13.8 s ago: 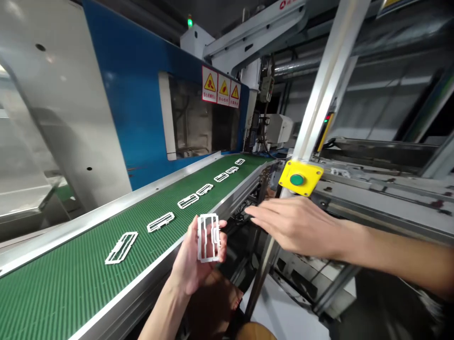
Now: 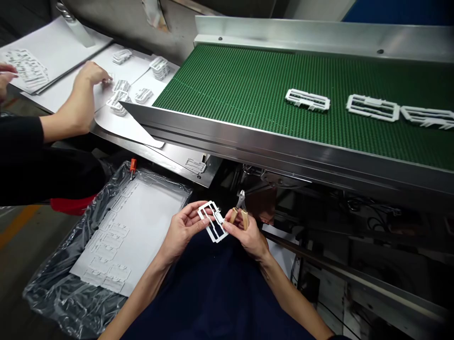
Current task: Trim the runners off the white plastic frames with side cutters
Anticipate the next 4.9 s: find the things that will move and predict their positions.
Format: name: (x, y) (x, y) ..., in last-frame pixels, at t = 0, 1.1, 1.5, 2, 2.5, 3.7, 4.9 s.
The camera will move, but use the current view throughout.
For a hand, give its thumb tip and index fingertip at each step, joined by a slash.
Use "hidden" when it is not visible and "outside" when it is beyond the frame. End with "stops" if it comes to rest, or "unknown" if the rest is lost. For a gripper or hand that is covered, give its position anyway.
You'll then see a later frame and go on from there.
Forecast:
white plastic frame: (214, 222) (210, 225) (213, 222) (217, 223) (216, 223) (209, 227) (194, 237)
side cutters with tan handles: (240, 208) (238, 217) (245, 215) (242, 222) (241, 220) (236, 226) (208, 219)
left hand: (211, 218)/(208, 203) (197, 212)/(200, 212) (200, 213)/(201, 211) (202, 218)/(205, 217) (204, 214)/(202, 217) (211, 215)/(220, 211) (208, 224)/(210, 237)
right hand: (225, 224)/(227, 224) (222, 227)/(225, 229) (227, 225)/(229, 225) (230, 229)/(231, 228) (229, 227)/(229, 228) (225, 234)/(227, 236) (223, 224)/(221, 229)

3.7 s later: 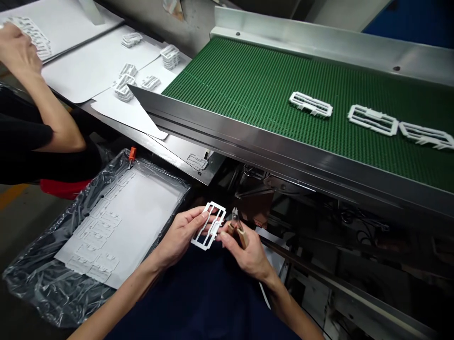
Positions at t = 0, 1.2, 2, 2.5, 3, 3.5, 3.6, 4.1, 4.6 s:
white plastic frame: (209, 226) (191, 235) (193, 231) (194, 232) (194, 232) (193, 227) (193, 226) (185, 227) (187, 217)
side cutters with tan handles: (238, 228) (209, 218) (203, 224) (199, 231) (201, 228) (220, 190) (214, 183) (201, 159) (195, 159)
left hand: (212, 213)/(221, 210) (208, 223)/(208, 236) (203, 217)/(211, 232) (203, 220)/(210, 235) (204, 220)/(210, 233) (198, 213)/(210, 219) (195, 213)/(208, 216) (182, 217)/(193, 207) (191, 214)/(191, 197)
right hand: (224, 235)/(226, 237) (223, 224)/(220, 229) (220, 223)/(219, 222) (216, 226)/(217, 225) (214, 227)/(218, 223) (213, 196)/(216, 192) (209, 189)/(213, 182) (192, 165)/(203, 153) (194, 198)/(192, 201)

